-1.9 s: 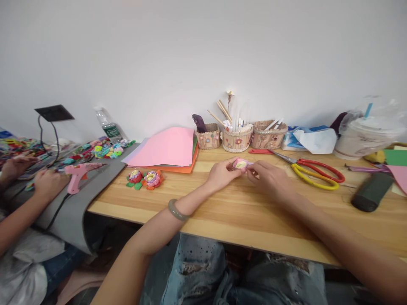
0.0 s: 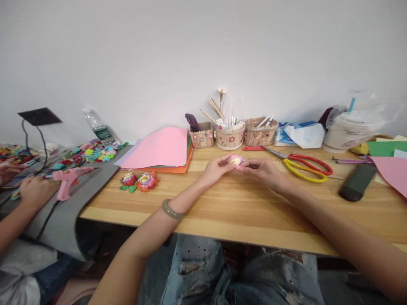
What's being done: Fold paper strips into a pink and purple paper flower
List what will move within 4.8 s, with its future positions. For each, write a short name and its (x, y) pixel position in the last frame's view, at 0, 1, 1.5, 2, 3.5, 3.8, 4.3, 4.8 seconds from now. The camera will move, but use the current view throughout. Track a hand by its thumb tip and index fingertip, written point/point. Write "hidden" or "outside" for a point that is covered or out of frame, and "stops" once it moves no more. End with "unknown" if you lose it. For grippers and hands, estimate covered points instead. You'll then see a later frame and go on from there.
left hand: (237, 166)/(236, 154) (236, 163)/(234, 154) (236, 166)/(232, 155) (234, 160)/(228, 154) (241, 167)/(235, 151) (241, 166)/(235, 152) (240, 170)/(235, 155) (240, 166)/(236, 155)
right hand: (237, 169)/(240, 172) (240, 164)/(241, 164) (239, 166)/(241, 168) (246, 165)/(241, 160) (240, 163)/(238, 163) (239, 165)/(242, 167) (239, 168)/(239, 167) (242, 165)/(246, 165)

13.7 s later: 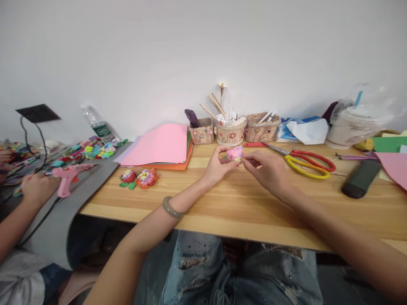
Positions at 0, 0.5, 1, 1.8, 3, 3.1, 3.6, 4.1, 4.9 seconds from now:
left hand: (240, 163)/(231, 151) (242, 161)/(232, 154) (239, 160)/(233, 152) (238, 161)/(236, 149) (241, 162)/(240, 147) (239, 160)/(239, 148) (237, 159)/(236, 147) (238, 161)/(236, 148) (241, 162)/(240, 151)

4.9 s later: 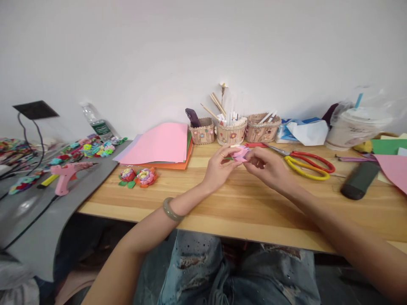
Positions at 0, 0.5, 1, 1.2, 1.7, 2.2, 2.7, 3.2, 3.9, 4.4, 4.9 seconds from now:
left hand: (241, 162)/(241, 151) (242, 161)/(241, 151) (243, 162)/(241, 152) (242, 161)/(240, 151) (243, 163)/(241, 153) (242, 162)/(240, 152) (242, 162)/(242, 150) (242, 161)/(240, 151) (242, 160)/(233, 150) stops
right hand: (244, 164)/(245, 164) (245, 161)/(242, 165) (248, 163)/(242, 163) (246, 160)/(244, 167) (244, 160)/(244, 165) (245, 159)/(244, 167) (243, 159)/(244, 163) (243, 160)/(243, 163) (245, 159)/(244, 156) (244, 158)/(245, 161) (246, 163)/(242, 158)

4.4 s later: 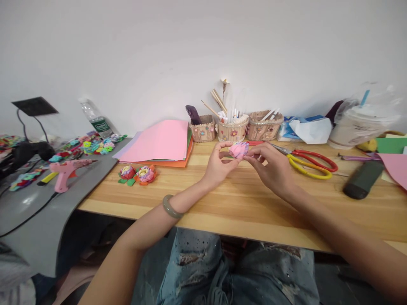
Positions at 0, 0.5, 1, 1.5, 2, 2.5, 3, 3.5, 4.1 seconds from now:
left hand: (243, 159)/(233, 147) (242, 159)/(231, 148) (240, 156)/(228, 147) (241, 158)/(241, 148) (239, 157)/(237, 149) (242, 158)/(238, 151) (242, 159)/(237, 150) (242, 159)/(238, 152) (241, 158)/(235, 152)
right hand: (245, 157)/(246, 159) (247, 162)/(243, 156) (261, 146)/(255, 144) (248, 153)/(246, 148) (246, 158)/(244, 157) (247, 159)/(244, 156) (245, 159)/(243, 158) (247, 159)/(244, 159) (244, 159)/(241, 158)

